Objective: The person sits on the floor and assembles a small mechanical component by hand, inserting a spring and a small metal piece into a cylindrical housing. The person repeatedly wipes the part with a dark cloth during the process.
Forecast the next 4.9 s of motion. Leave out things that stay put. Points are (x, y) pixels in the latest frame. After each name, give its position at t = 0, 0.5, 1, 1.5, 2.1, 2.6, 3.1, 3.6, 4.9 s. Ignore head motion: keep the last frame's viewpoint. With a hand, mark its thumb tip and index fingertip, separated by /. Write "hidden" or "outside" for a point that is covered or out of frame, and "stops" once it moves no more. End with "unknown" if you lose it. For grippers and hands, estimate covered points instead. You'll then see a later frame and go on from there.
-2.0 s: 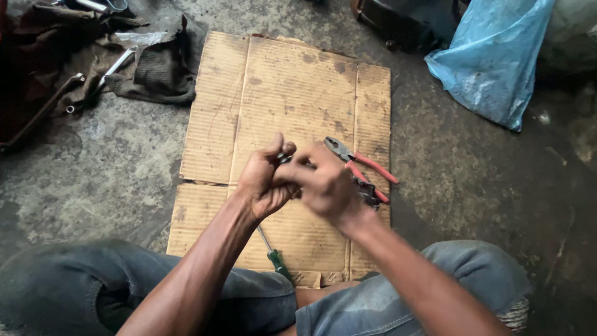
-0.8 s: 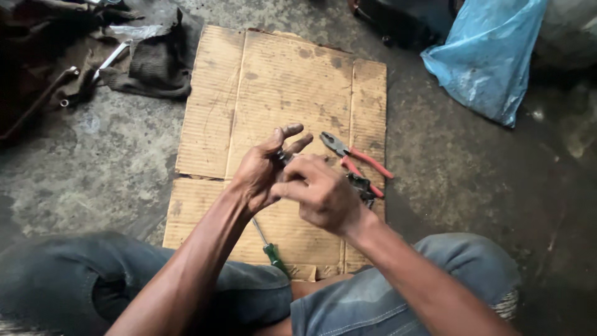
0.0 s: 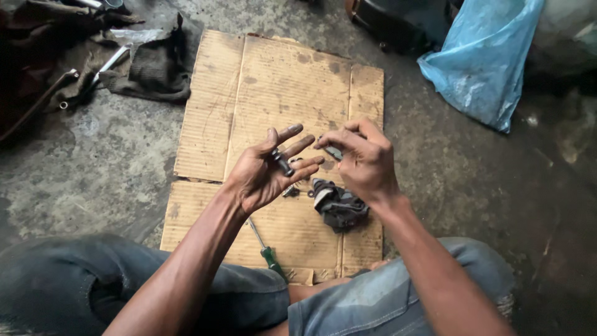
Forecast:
small metal piston: (283, 162) (285, 160) (284, 165) (284, 164) (290, 171) (293, 171) (292, 171) (288, 165) (297, 148)
dark folded sandpaper strip: (319, 145) hidden hidden hidden hidden hidden hidden hidden (302, 160)
left hand: (272, 128)/(302, 126) (275, 129)/(303, 127) (272, 135)/(294, 131) (277, 128)/(302, 124) (283, 137)/(308, 136) (287, 137)/(305, 135) (284, 137)/(302, 135) (282, 131)/(303, 127) (286, 134)/(307, 142)
right hand: (346, 143)/(325, 140) (309, 187)/(285, 190) (312, 166)/(295, 168) (308, 184)/(286, 192) (306, 180)/(295, 166) (315, 172)/(299, 181) (316, 167)/(301, 174) (317, 188)/(293, 191) (307, 161)/(301, 154)

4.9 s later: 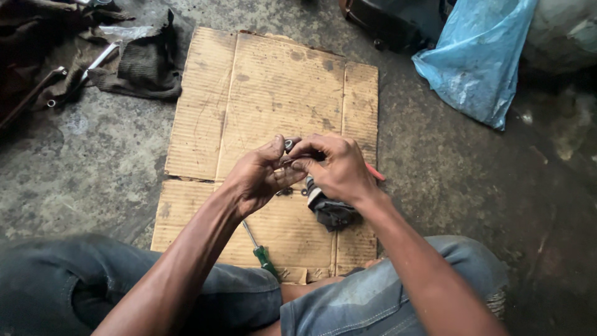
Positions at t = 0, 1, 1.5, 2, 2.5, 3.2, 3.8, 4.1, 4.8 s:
dark folded sandpaper strip: (294, 160) (297, 166) (285, 173) (288, 169) (297, 159) (309, 146) (288, 157) hidden hidden
left hand: (278, 133)/(300, 141) (280, 142)/(290, 149) (278, 139)/(289, 148) (280, 142)/(287, 154) (277, 143)/(289, 156) (271, 138)/(290, 147) (281, 142)/(282, 145) (281, 157)/(280, 150) (284, 155)/(288, 144)
right hand: (299, 160)/(293, 153) (320, 151)/(301, 153) (314, 165)/(294, 168) (314, 161)/(293, 160) (310, 156)/(292, 155) (322, 147)/(316, 141) (295, 163)/(295, 153) (275, 184)/(279, 171) (279, 186)/(278, 176)

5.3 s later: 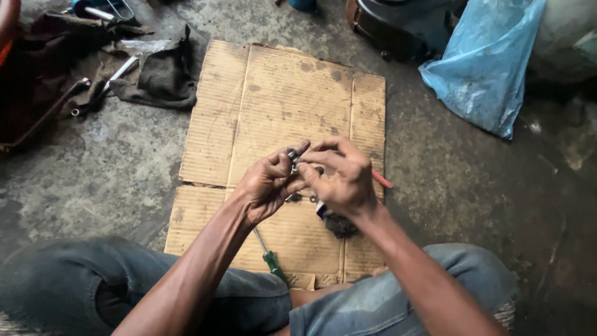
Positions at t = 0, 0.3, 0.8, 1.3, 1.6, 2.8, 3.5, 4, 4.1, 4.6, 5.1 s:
small metal piston: (294, 161) (289, 152) (292, 156) (293, 157) (296, 155) (297, 156) (297, 152) (298, 163) (296, 156) (279, 163) hidden
dark folded sandpaper strip: hidden hidden hidden hidden hidden (309, 155) (307, 158) (306, 160) (310, 160) (322, 160) (287, 183)
left hand: (285, 158)/(300, 150) (286, 150)/(300, 135) (289, 157)/(300, 141) (290, 167)/(300, 144) (295, 164)/(305, 145) (283, 139)/(303, 139) (297, 150)/(309, 143) (292, 151)/(302, 154) (297, 161)/(303, 155) (280, 147)/(288, 159) (266, 124)/(325, 169)
right hand: (302, 164)/(302, 153) (285, 188)/(286, 179) (296, 172)/(299, 168) (296, 177)/(297, 169) (298, 175)/(301, 168) (318, 158)/(312, 150) (323, 172)/(300, 167) (329, 157)/(309, 155) (322, 165)/(304, 162) (324, 148)/(323, 145) (285, 165)/(291, 168)

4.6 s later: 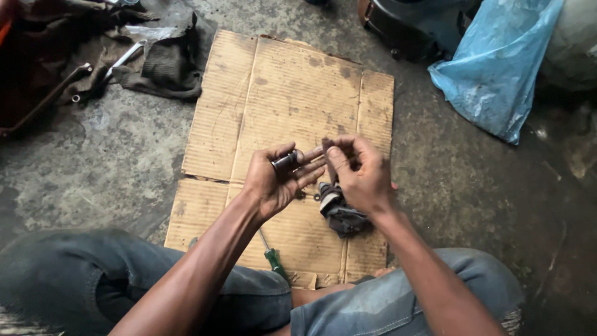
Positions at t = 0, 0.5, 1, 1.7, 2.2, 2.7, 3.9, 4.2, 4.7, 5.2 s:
small metal piston: (285, 162) hidden hidden hidden hidden hidden (270, 153) (285, 161) hidden hidden
dark folded sandpaper strip: (330, 161) (294, 183) (293, 179) (294, 177) (295, 174) (295, 177) (295, 182) (325, 168) (290, 186) (290, 187)
left hand: (287, 146)/(295, 159) (275, 123)/(332, 170) (273, 122)/(320, 168) (282, 111)/(303, 170) (285, 120)/(312, 162) (286, 116)/(318, 161) (252, 110)/(287, 149) (274, 130)/(299, 161) (274, 129)/(320, 163) (277, 145)/(318, 161)
right hand: (333, 149)/(332, 146) (293, 165)/(298, 168) (297, 162)/(300, 170) (297, 156)/(300, 163) (296, 150)/(297, 158) (297, 153)/(299, 160) (298, 187)/(295, 183) (324, 152)/(323, 150) (290, 166)/(294, 173) (293, 161)/(298, 169)

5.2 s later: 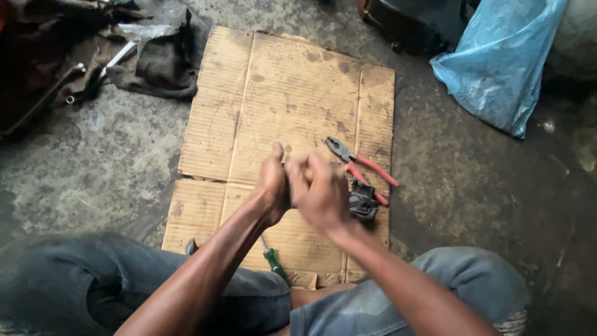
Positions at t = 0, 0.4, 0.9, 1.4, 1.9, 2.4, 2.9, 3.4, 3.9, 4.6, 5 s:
dark folded sandpaper strip: (288, 187) (286, 191) (311, 194) (314, 174) (317, 154) (302, 166) (303, 158) (304, 151) (293, 163) hidden hidden
left hand: (275, 144)/(317, 160) (275, 138)/(316, 161) (262, 134)/(296, 161) (292, 135)/(312, 160) (288, 129)/(301, 150) (274, 132)/(289, 146) (285, 138)/(294, 149) (280, 136)/(292, 145) (284, 131)/(293, 145) (280, 139)/(291, 152) (281, 137)/(291, 150)
right hand: (291, 160)/(296, 169) (287, 171)/(291, 170) (307, 177)/(307, 175) (301, 163)/(301, 157) (319, 154)/(321, 148) (316, 161)/(307, 156) (319, 159)/(299, 154) (301, 166)/(291, 160) (290, 183)/(281, 178) (307, 161)/(295, 159) (315, 169)/(290, 164)

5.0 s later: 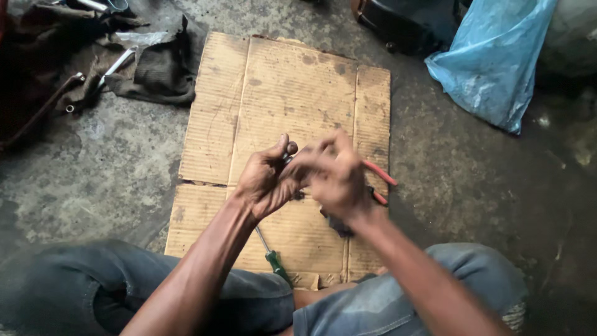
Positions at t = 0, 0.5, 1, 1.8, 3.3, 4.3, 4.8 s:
small metal piston: (287, 160) (290, 160) (288, 161) (286, 162) (293, 172) (284, 171) (286, 167)
dark folded sandpaper strip: hidden hidden hidden hidden (302, 163) (329, 136) (314, 149)
left hand: (279, 138)/(290, 151) (281, 134)/(292, 149) (281, 135)/(295, 140) (281, 137)/(292, 129) (280, 143)/(294, 137) (287, 153)/(304, 143) (282, 142)/(297, 164)
right hand: (313, 169)/(289, 165) (318, 173)/(290, 171) (314, 173)/(292, 173) (313, 188)/(289, 186) (310, 154)/(297, 149) (338, 136)/(337, 128) (319, 149)/(320, 142)

